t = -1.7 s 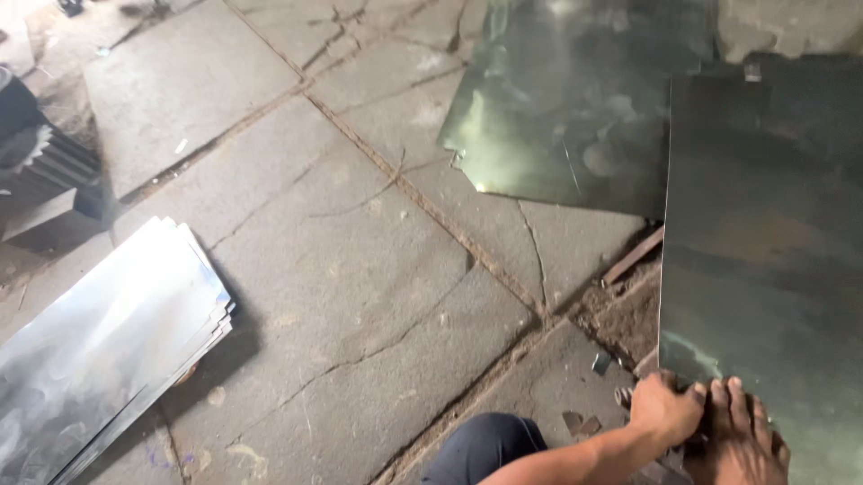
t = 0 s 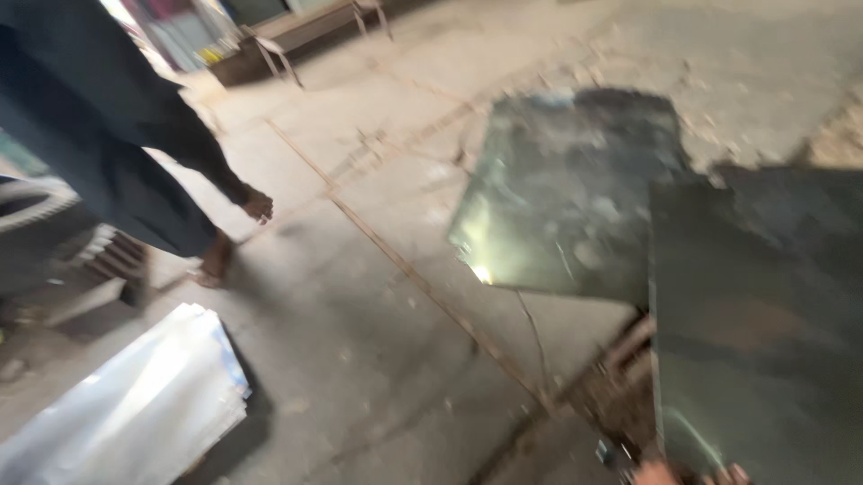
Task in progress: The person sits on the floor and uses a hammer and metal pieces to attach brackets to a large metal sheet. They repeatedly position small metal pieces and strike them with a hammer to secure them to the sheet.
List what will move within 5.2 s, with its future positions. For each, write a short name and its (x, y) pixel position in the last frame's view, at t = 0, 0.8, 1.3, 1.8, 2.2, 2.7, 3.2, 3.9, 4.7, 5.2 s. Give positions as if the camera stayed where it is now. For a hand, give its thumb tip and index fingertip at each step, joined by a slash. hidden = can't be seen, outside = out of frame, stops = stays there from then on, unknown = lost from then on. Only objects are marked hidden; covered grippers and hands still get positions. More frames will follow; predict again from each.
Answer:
large dark notched metal sheet: (769, 330) (769, 330) (769, 330) (769, 330) (769, 330) (769, 330) (787, 381) (765, 366) (743, 361) (741, 377)
left hand: (693, 451)/(676, 456) (701, 468)/(686, 467) (693, 468)/(681, 470) (688, 474)/(684, 474) (687, 480)/(680, 479) (674, 477)/outside (652, 444)/(641, 435) (661, 438)/(640, 432) (660, 443)/(640, 429) (667, 444)/(650, 427)
right hand: (704, 469)/(697, 442) outside/(721, 456) outside/(712, 456) outside/(709, 459) outside/(708, 466) outside/(710, 467) outside/(698, 476) outside outside/(689, 483) outside

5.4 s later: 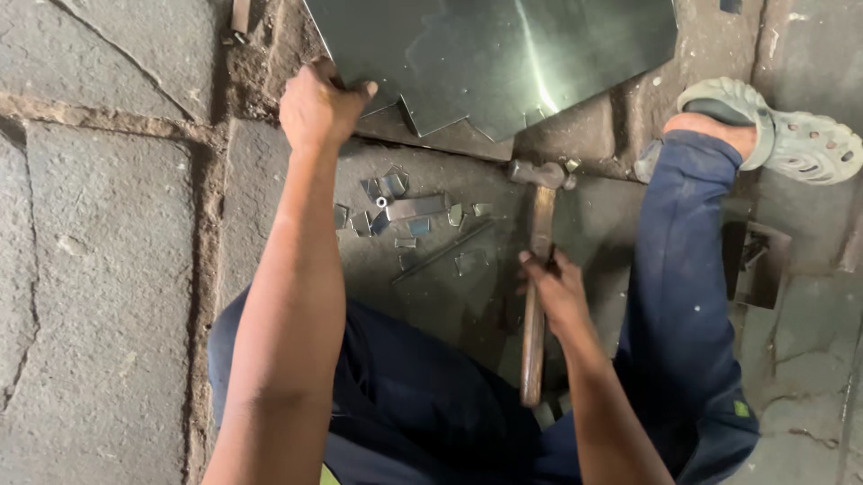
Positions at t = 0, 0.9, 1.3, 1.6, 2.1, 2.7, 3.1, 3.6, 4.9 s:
wooden-handled ball-peen hammer: (539, 256) (406, 210) (412, 197) (472, 205) (425, 212) (493, 197) (512, 198) (486, 207) (422, 206)
left hand: (376, 87)/(350, 84) (373, 98)/(349, 99) (352, 100)/(333, 86) (366, 96)/(338, 93) (369, 94)/(337, 97) (370, 98)/(337, 104) (371, 101)/(337, 104) (369, 100)/(337, 100) (362, 100)/(342, 98)
right hand: (527, 252)/(537, 251) (423, 244)/(419, 184) (421, 233)/(428, 174) (464, 229)/(484, 175) (433, 253)/(433, 196) (502, 219)/(502, 180) (515, 212)/(514, 169) (498, 214)/(504, 167) (435, 238)/(427, 180)

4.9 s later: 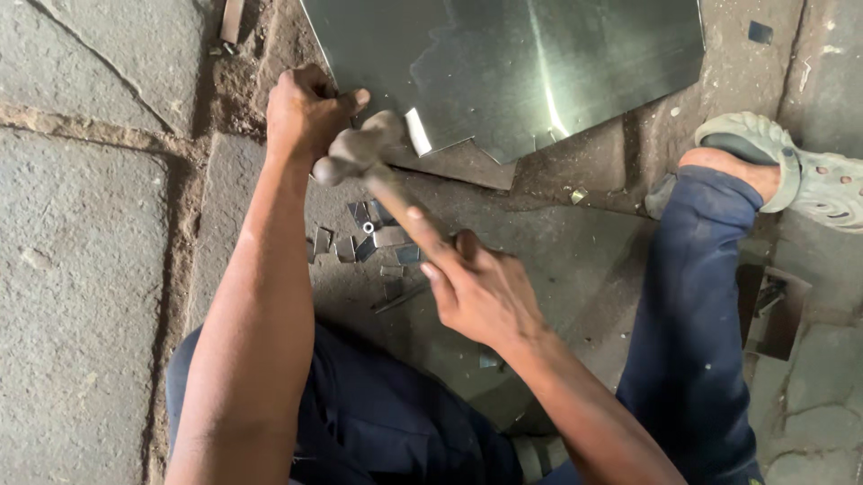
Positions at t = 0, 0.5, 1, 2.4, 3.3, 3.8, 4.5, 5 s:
large dark notched metal sheet: (506, 54) (505, 47) (488, 38) (494, 24) (497, 14) (504, 15) (497, 24) (506, 25)
wooden-handled ball-peen hammer: (421, 232) (450, 223) (464, 240) (441, 240) (432, 244) (471, 209) (452, 195) (472, 230)
left hand: (362, 97)/(341, 94) (359, 98)/(331, 99) (363, 93)/(336, 84) (344, 74)/(324, 60) (344, 73)/(313, 62) (348, 73)/(319, 56) stops
right hand: (434, 261)/(428, 202) (442, 239)/(465, 175) (465, 250)/(483, 191) (442, 262)/(466, 202) (435, 279)/(436, 222) (466, 237)/(482, 173) (452, 218)/(461, 153) (476, 244)/(481, 181)

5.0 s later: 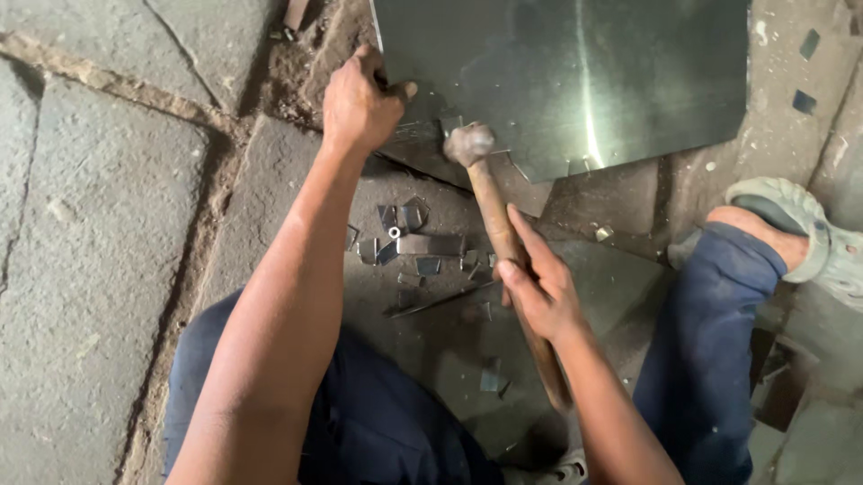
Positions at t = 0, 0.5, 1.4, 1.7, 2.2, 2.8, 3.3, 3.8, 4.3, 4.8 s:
large dark notched metal sheet: (561, 67) (567, 65) (561, 74) (561, 74) (548, 67) (548, 72) (555, 83) (557, 82) (561, 82) (543, 18)
wooden-handled ball-peen hammer: (507, 249) (509, 231) (492, 207) (516, 253) (528, 324) (521, 331) (508, 322) (508, 315) (544, 318) (555, 332)
left hand: (409, 84)/(381, 71) (407, 84)/(384, 68) (407, 79)/(385, 59) (405, 80)/(386, 70) (386, 55)/(379, 62) (395, 61)/(404, 63) (425, 86)/(409, 75) (427, 73)/(397, 77) (415, 81)/(418, 75) (409, 88)/(419, 77)
right hand: (510, 263)/(522, 205) (504, 263)/(520, 206) (490, 230)/(506, 171) (511, 272)/(526, 215) (520, 337)/(529, 290) (511, 343)/(519, 294) (499, 338)/(513, 292) (497, 336)/(507, 287) (544, 318)/(529, 304) (596, 210)/(571, 219)

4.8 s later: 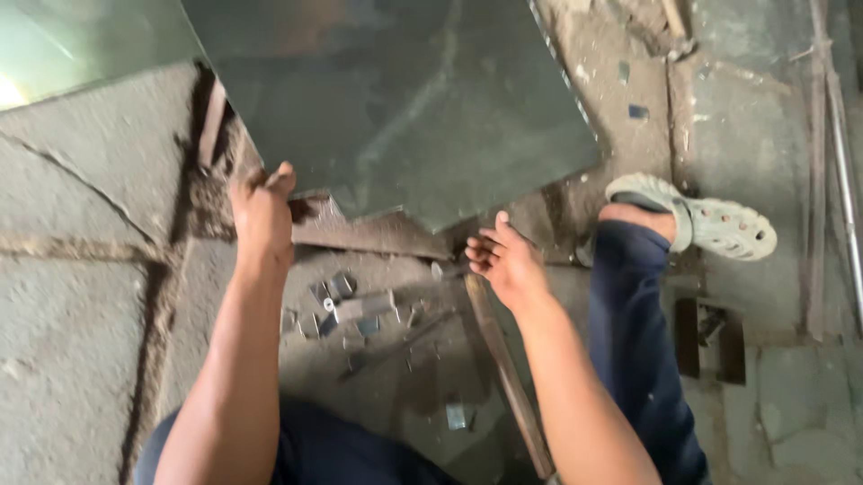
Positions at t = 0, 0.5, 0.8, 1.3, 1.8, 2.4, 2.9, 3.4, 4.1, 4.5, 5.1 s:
large dark notched metal sheet: (384, 81) (323, 91) (223, 174) (218, 189) (307, 230) (276, 197) (210, 127) (195, 117) (225, 110) (218, 104) (218, 104)
thin steel punch rod: (402, 345) (402, 345) (402, 345) (402, 345) (402, 345) (402, 345) (402, 345) (402, 345) (402, 345) (414, 331) (334, 114)
left hand: (290, 164)/(298, 152) (317, 235)/(327, 242) (359, 250)/(366, 269) (370, 265)/(374, 281) (339, 255)/(355, 273) (239, 236)/(256, 268) (270, 220)/(275, 251) (313, 233)/(319, 249) (332, 252)/(332, 262) (398, 337)/(394, 324) (374, 131)/(375, 137)
right hand: (504, 219)/(488, 233) (474, 178)/(471, 193) (473, 239)/(469, 237) (446, 355)/(443, 339) (390, 328)/(391, 306) (355, 399)/(342, 362) (316, 242)/(305, 236) (401, 213)/(414, 187) (409, 348)/(417, 328) (433, 336)/(433, 320) (484, 313)/(512, 294)

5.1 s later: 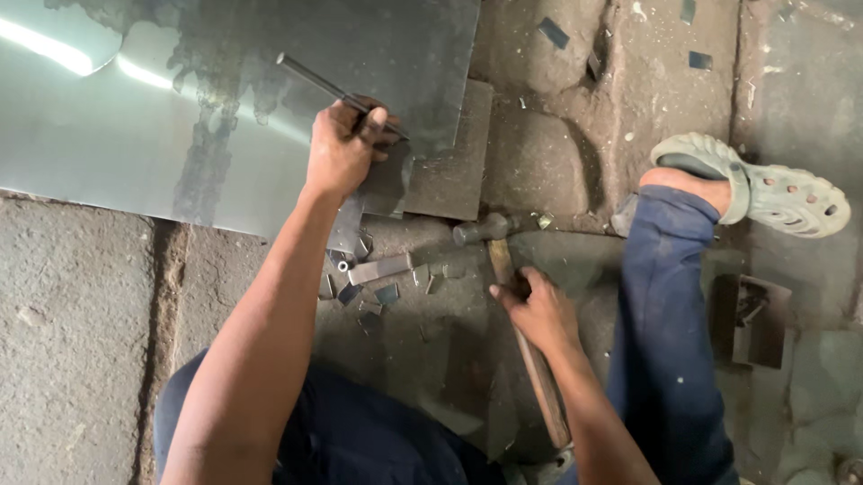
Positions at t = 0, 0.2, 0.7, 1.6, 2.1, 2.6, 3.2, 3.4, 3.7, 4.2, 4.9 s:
large dark notched metal sheet: (229, 105) (229, 105) (229, 105) (229, 105) (229, 105) (229, 105) (229, 105) (229, 105) (248, 105) (238, 103) (238, 103)
wooden-handled ball-peen hammer: (523, 323) (528, 326) (563, 287) (562, 165) (587, 169) (473, 40) (494, 336) (456, 305) (456, 305) (456, 305) (664, 196)
thin steel punch rod: (343, 97) (352, 105) (363, 96) (414, 109) (397, 97) (427, 119) (407, 115) (341, 92) (347, 97) (365, 106) (417, 117)
left hand: (385, 114)/(386, 120) (388, 117)/(386, 124) (394, 112)/(395, 117) (425, 131)/(411, 129) (421, 122)/(410, 122) (426, 136)/(415, 132) (410, 127)/(402, 125) (383, 107)/(379, 117) (383, 112)/(380, 118) (393, 122)/(393, 123) (423, 129)/(403, 133)
right hand: (497, 294)/(525, 275) (501, 303)/(523, 286) (552, 311)/(547, 286) (573, 268)/(604, 217) (602, 268)/(617, 224) (549, 219)/(585, 169) (502, 340)/(506, 322) (474, 254)/(477, 245) (433, 212)/(432, 219) (494, 288)/(501, 284) (574, 275)/(604, 248)

